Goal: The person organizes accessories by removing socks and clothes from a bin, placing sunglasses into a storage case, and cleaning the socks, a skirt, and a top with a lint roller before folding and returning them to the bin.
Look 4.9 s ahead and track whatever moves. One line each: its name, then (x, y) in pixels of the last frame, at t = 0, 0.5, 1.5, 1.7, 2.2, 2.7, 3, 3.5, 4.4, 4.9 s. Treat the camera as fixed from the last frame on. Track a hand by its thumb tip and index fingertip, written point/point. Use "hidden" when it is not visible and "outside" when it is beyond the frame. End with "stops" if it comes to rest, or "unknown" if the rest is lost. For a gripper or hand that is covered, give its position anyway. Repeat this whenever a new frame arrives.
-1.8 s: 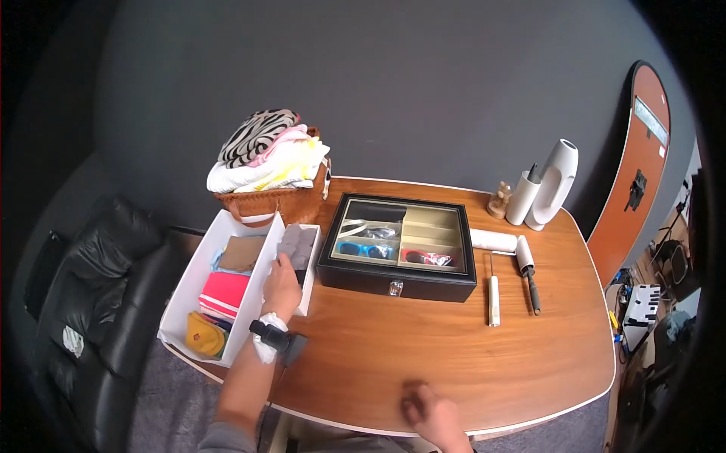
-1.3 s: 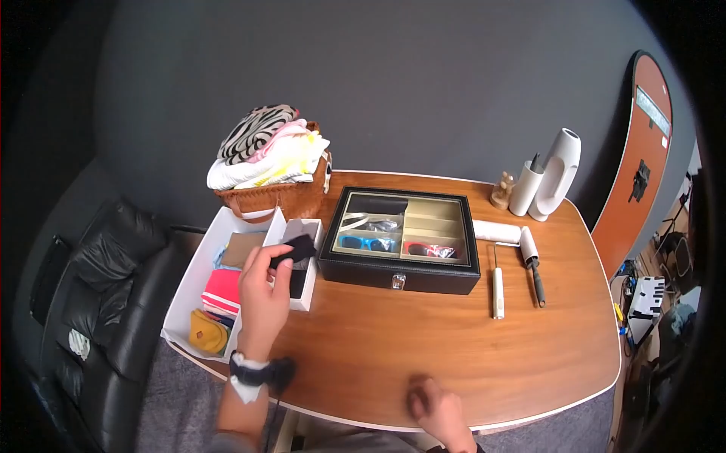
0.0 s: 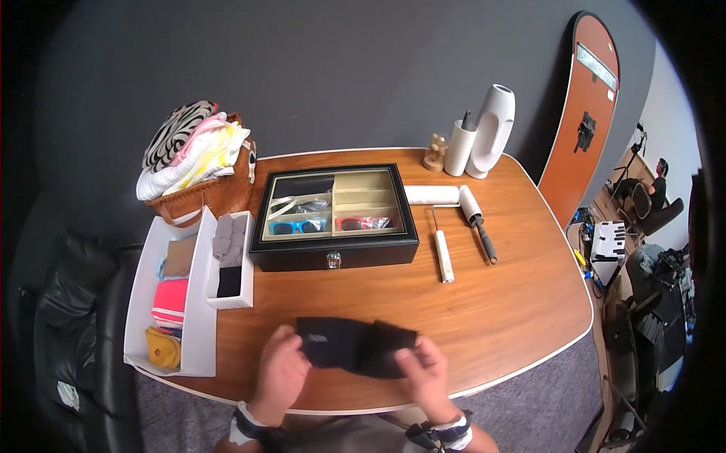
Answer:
black sock: (356, 347) (384, 381) (317, 315) stops
black sock: (229, 282) (229, 282) (238, 276) (237, 274) (295, 292) (334, 328) (361, 298) (378, 289) stops
yellow sock with green cuff: (162, 348) (162, 348) (162, 348) (162, 348) (162, 348) (162, 348) (162, 348) (162, 348) (148, 342) (123, 295)
yellow sock with green cuff: hidden hidden hidden hidden hidden hidden hidden hidden (171, 335) (150, 277)
left hand: (295, 336)/(296, 329) (367, 400)/(373, 367) (232, 282)/(230, 272) (232, 280)/(232, 278) (264, 306)/(261, 293) (259, 302)/(265, 285) (325, 344)/(323, 315) (253, 356)/(252, 314) (147, 344)/(137, 329) (108, 290)/(124, 287)
right hand: (397, 351)/(397, 351) (415, 367)/(396, 357) (372, 372)/(368, 360) (372, 371)/(368, 360) (364, 371)/(376, 327) (372, 356)/(370, 339) (392, 329)/(398, 306) (382, 368)/(379, 340) stops

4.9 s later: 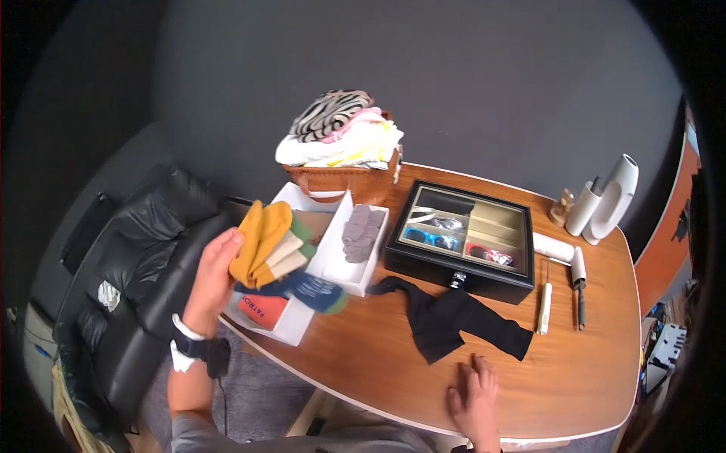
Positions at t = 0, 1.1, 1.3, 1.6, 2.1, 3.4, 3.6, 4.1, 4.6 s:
yellow sock with green cuff: (250, 243) (448, 352) (454, 350) (485, 325) (441, 293) (405, 331) stops
yellow sock with green cuff: (273, 236) (437, 341) (439, 337) (458, 339) (420, 284) stops
navy sock with green toe and lettering: (312, 291) (357, 308) (357, 308) (351, 307) (345, 308) (395, 293) stops
navy patterned sock with green toe: (272, 287) (450, 378) (483, 347) stops
coral sock with purple lettering: (262, 309) (262, 309) (262, 309) (262, 309) (262, 309) (266, 307) (266, 307) (277, 280) (467, 402)
left hand: (238, 234)/(255, 237) (406, 347)/(406, 332) (402, 340)/(401, 324) (385, 323)/(386, 299) (350, 310)/(345, 305) (300, 302)/(306, 289) (258, 304)/(253, 286) (260, 269)/(265, 262) (422, 373)/(426, 372)
right hand: (455, 393)/(466, 366) (497, 350)/(499, 351) (515, 345)/(509, 347) (503, 319)/(510, 321) (458, 252)/(465, 271) (483, 375)/(483, 363) (461, 387)/(458, 383) (455, 391)/(454, 385) (436, 412)/(445, 384)

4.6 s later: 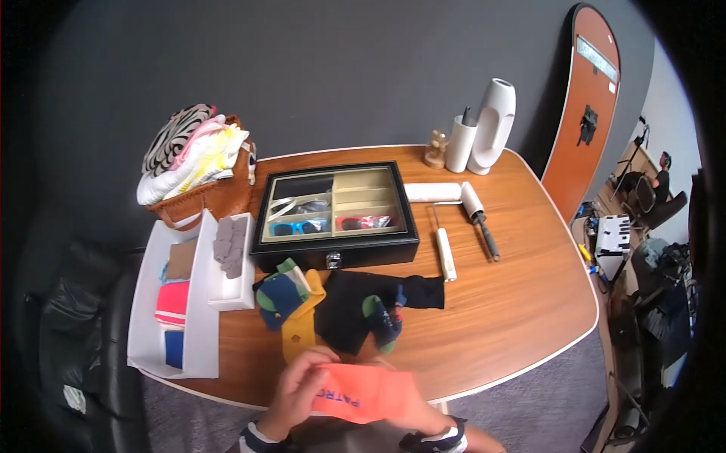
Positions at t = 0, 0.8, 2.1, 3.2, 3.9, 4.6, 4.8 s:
coral sock with purple lettering: (361, 393) (363, 292) (331, 271) stops
blue sock with coral stripes: (175, 349) (175, 349) (183, 349) (333, 303) stops
hot pink garment with white stripes: (172, 304) (172, 304) (172, 304) (172, 304) (181, 300) (167, 298) (320, 371)
left hand: (321, 369)/(326, 366) (316, 354)/(314, 323) (169, 346)/(169, 341) (277, 340)/(269, 316) (182, 320)/(175, 296) (142, 307)/(157, 293) (286, 376)/(290, 350)
right hand: (356, 402)/(350, 372) (393, 335)/(403, 296) (406, 360)/(402, 354) (386, 324)/(392, 287) (387, 369)/(381, 366) (360, 385)/(353, 367) (327, 405)/(321, 374)

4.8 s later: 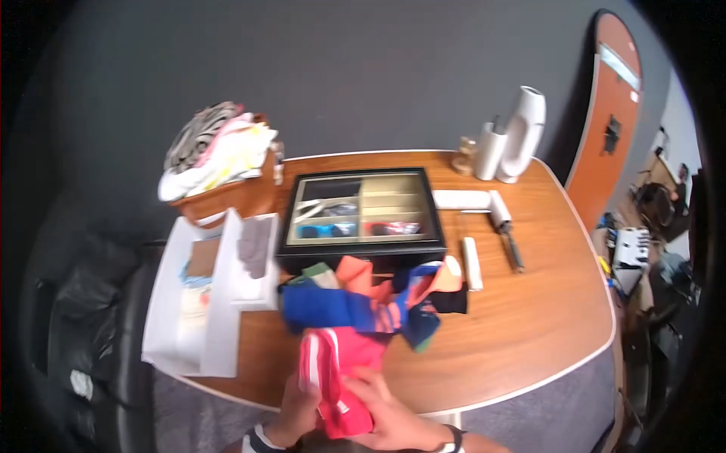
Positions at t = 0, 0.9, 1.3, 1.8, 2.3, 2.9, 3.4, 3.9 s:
hot pink garment with white stripes: (343, 377) (494, 286) stops
cream knit top: (196, 304) (196, 304) (196, 304) (196, 291) (315, 382) (360, 372) (398, 365) (431, 366)
left hand: (308, 382)/(312, 355) (308, 374)/(306, 366) (187, 305)/(181, 287) (195, 286)/(192, 284) (270, 343)/(299, 339) (321, 364)/(331, 366) (365, 372)/(356, 354) (371, 386)/(377, 373)
right hand: (348, 412)/(345, 382) (495, 312)/(506, 289) (453, 353)/(454, 345) (448, 352)/(445, 343) (359, 412)/(361, 357) (390, 392)/(394, 374) (440, 372)/(433, 371) (443, 368)/(448, 340)

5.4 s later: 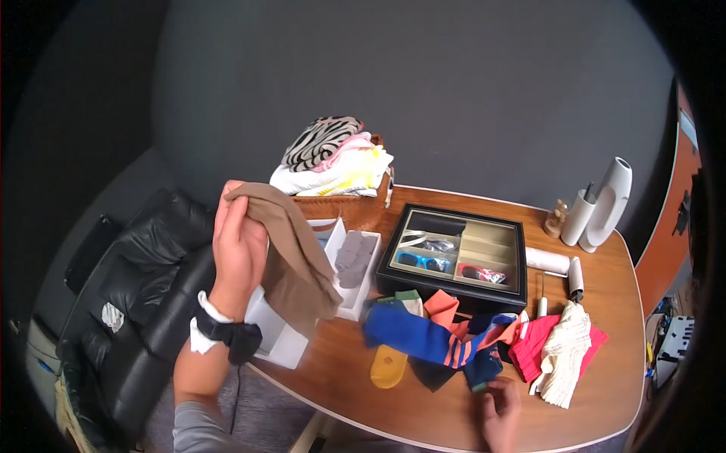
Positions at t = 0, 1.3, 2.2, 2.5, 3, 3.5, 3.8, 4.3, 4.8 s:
brown garment: (289, 255) (540, 349) stops
light blue garment: hidden (303, 257) (272, 230) (431, 417) (495, 425) (574, 368) (569, 368) (545, 360) (556, 352)
left hand: (242, 194)/(249, 187) (305, 280)/(305, 269) (221, 213)/(238, 194) (426, 384)/(439, 369) (420, 406)/(424, 395) (388, 390)/(387, 385) (388, 393)/(393, 371) (393, 398)/(396, 376) (403, 282)/(384, 254)
right hand: (488, 396)/(490, 386) (470, 408)/(468, 406) (465, 410)/(462, 406) (416, 436)/(437, 397) (516, 397)/(532, 368) (597, 355)/(604, 341) (572, 371)/(579, 360) (546, 371)/(554, 345) (480, 307)/(485, 286)

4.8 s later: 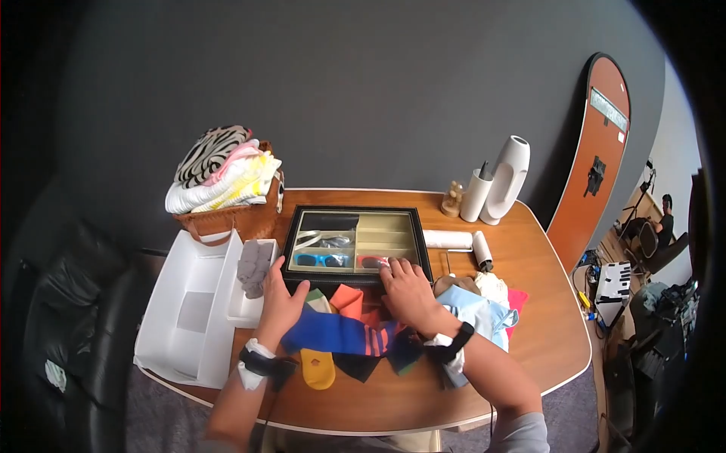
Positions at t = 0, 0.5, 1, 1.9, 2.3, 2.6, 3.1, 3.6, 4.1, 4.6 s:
black sunglasses case with glass lid: (356, 247) (356, 247) (355, 247) (354, 216) (353, 209) (354, 215) stops
white sunglasses: hidden hidden hidden (383, 282) (383, 282) (383, 282) (382, 283) (362, 267) (317, 373) (317, 382)
clear plastic sleeve: hidden hidden hidden (386, 282) (386, 282) (386, 282) (383, 283) (359, 267) (320, 373) (319, 382)
left hand: (304, 283)/(281, 258) (298, 279)/(279, 260) (284, 273)/(277, 261) (363, 337)/(353, 311) (365, 334)/(355, 304) (366, 335)/(353, 300) (361, 335)/(356, 307) (319, 367)/(323, 351) (281, 357)/(298, 359) (277, 363)/(297, 367)
right hand: (386, 293)/(386, 273) (385, 281)/(383, 259) (374, 292)/(380, 263) (384, 155)/(387, 135) (388, 156)/(384, 128) (380, 213)/(380, 201) (391, 280)/(391, 277) (377, 279)/(375, 265) (368, 381)/(368, 372) (357, 387)/(354, 372)

